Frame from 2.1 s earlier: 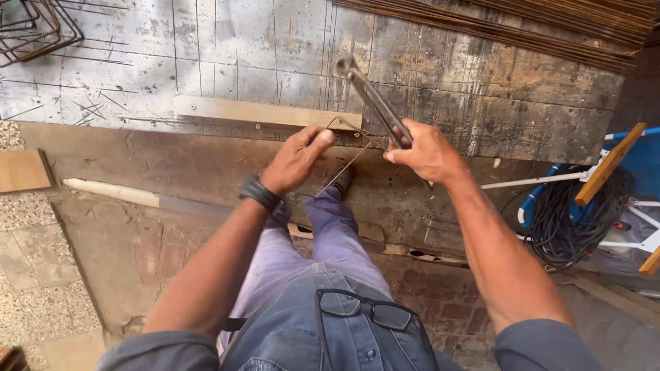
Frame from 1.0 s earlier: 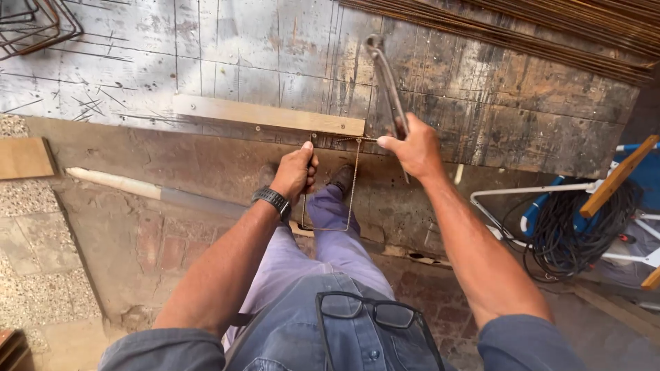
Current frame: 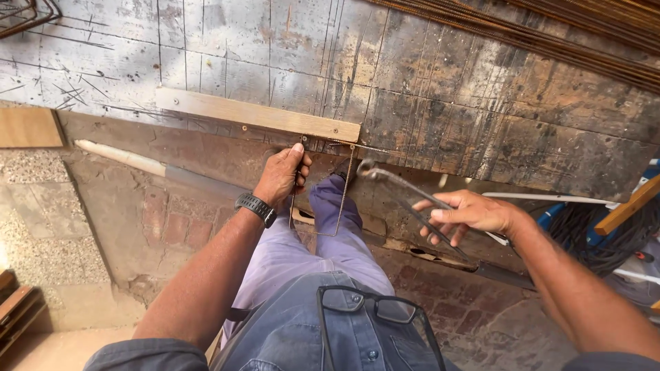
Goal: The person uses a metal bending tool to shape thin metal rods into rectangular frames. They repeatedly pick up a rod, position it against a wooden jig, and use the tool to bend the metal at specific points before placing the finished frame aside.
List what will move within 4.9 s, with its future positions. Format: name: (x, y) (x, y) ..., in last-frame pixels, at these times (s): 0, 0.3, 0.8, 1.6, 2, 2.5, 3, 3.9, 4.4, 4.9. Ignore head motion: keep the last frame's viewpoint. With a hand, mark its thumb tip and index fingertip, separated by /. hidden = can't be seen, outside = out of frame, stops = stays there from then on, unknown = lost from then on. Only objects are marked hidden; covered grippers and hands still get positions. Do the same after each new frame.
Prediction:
long-handled metal pincers: (415, 202) (413, 188) (413, 181) (363, 199) (320, 205) (310, 200) (366, 242) (351, 194) (327, 187) (328, 193)
left hand: (300, 144)/(309, 161) (300, 145)/(308, 162) (298, 144)/(306, 161) (304, 142)/(314, 158) (309, 143)/(318, 160) (311, 151)/(312, 171) (300, 240)/(300, 238) (306, 234)/(303, 231) (303, 235)/(298, 232) (305, 249)/(304, 243)
right hand: (432, 214)/(414, 208) (435, 202)/(415, 197) (436, 188)/(418, 191) (343, 243)/(344, 243) (286, 215)/(288, 218) (290, 211)/(282, 204) (362, 254)/(365, 250) (359, 229)/(367, 227) (342, 213)/(352, 210) (342, 222)/(351, 219)

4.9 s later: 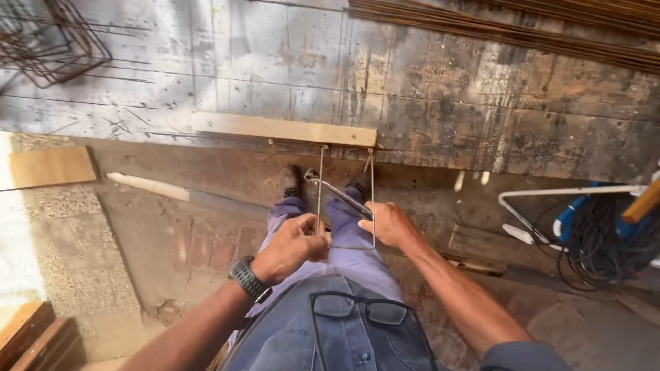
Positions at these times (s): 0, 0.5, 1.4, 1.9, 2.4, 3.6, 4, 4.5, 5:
long-handled metal pincers: (344, 198) (384, 214) (407, 225) (353, 181) (347, 176) (385, 210) (403, 249) (428, 301) (415, 316)
thin metal rod bent into a rectangular frame: (345, 198) (349, 192) (343, 204) (347, 198) (344, 193) outside (21, 11) hidden hidden
left hand: (328, 247)/(327, 242) (337, 225)/(327, 225) (334, 242)/(329, 237) (333, 239)/(329, 237) (327, 237)/(322, 236) (37, 101)/(45, 104) (56, 32)/(43, 44) (373, 14)/(387, 3) outside
right hand: (360, 224)/(369, 222) (392, 248)/(395, 247) (408, 258)/(415, 267) (368, 215)/(380, 215) (374, 212)/(379, 205) (385, 252)/(398, 254) (388, 287)/(402, 293) (393, 327)/(402, 331) (388, 346)/(389, 347)

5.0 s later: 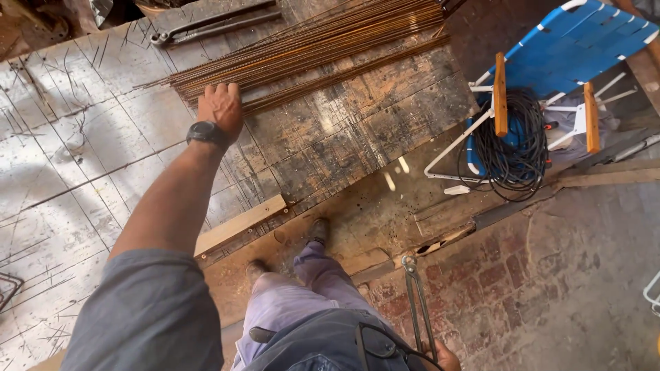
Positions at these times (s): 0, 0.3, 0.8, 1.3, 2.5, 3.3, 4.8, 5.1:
long-handled metal pincers: (419, 308) (404, 294) (381, 282) (361, 279) (385, 237) (346, 213) (302, 262) (288, 267)
thin rusty metal rod: hidden (300, 71) (179, 257) (152, 282) (140, 293) (164, 271) (153, 285) (149, 286)
left hand: (222, 108)/(234, 102) (202, 106)/(211, 119) (95, 293)/(70, 323) (44, 355)/outside (119, 305)/(87, 305) (147, 284)/(116, 301) stops
right hand: (417, 350)/(418, 350) (405, 333)/(413, 337) (382, 325)/(392, 325) (368, 323)/(378, 320) (386, 277)/(391, 275) (369, 210)/(358, 220) (291, 307)/(296, 307) (270, 308)/(274, 308)

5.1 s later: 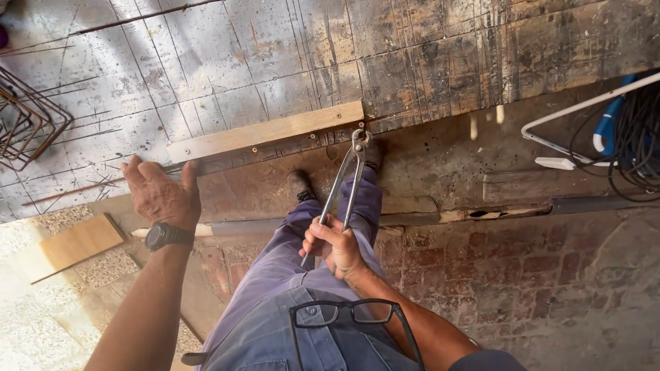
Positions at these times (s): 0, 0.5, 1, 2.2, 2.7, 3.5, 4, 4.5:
long-handled metal pincers: (343, 191) (338, 186) (385, 195) (479, 84) (477, 57) (444, 140) (439, 140) (427, 149)
thin rusty metal rod: (196, 163) (196, 164) (197, 158) (403, 137) (411, 110) (415, 110) (416, 111) (391, 118)
left hand: (192, 160)/(161, 171) (195, 163)/(161, 172) (179, 164)/(166, 167) (205, 161)/(222, 159) (259, 158)/(263, 169) (256, 150)/(269, 164) stops
right hand: (312, 227)/(316, 229) (304, 215)/(303, 220) (375, 228)/(358, 228) (482, 141)/(490, 138) (486, 98)/(493, 92) (473, 151)/(451, 155) (467, 142)/(459, 163) (456, 186)/(456, 185)

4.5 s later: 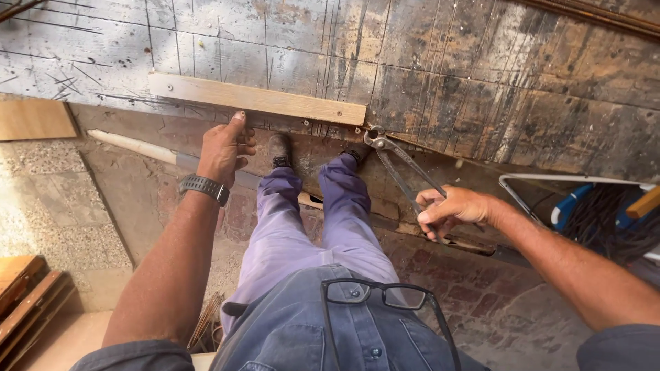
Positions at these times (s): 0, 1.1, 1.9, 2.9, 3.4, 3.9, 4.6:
long-handled metal pincers: (407, 174) (323, 187) (311, 180) (387, 215) (393, 125) (406, 87) (416, 186)
thin rusty metal rod: (387, 134) (359, 153) (357, 150) (362, 144) (320, 138) (344, 125) (356, 130)
left hand: (243, 112)/(252, 132) (245, 111)/(256, 134) (245, 112)/(259, 135) (241, 114)/(257, 136) (269, 150)/(288, 171) (305, 134)/(314, 168) (303, 128)/(316, 149)
right hand: (418, 219)/(419, 217) (284, 205)/(286, 206) (271, 186)/(273, 189) (347, 231)/(352, 229) (395, 182)/(399, 179) (410, 136)/(414, 130) (436, 205)/(418, 197)

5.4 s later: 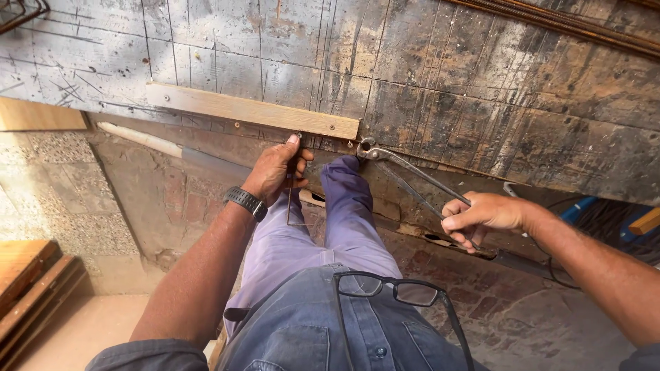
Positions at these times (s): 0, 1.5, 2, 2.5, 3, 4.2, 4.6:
long-handled metal pincers: (418, 185) (419, 188) (399, 192) (344, 207) (322, 201) (335, 207) (333, 204)
left hand: (296, 136)/(310, 157) (296, 136)/(312, 158) (298, 136)/(315, 155) (299, 136)/(318, 154) (304, 137)/(320, 158) (298, 158)/(308, 186) (300, 159)/(310, 186)
right hand: (442, 223)/(444, 236) (442, 206)/(438, 228) (410, 247)/(412, 250) (316, 249)/(313, 247) (284, 228)/(278, 231) (317, 244)/(302, 228) (309, 231)/(295, 234)

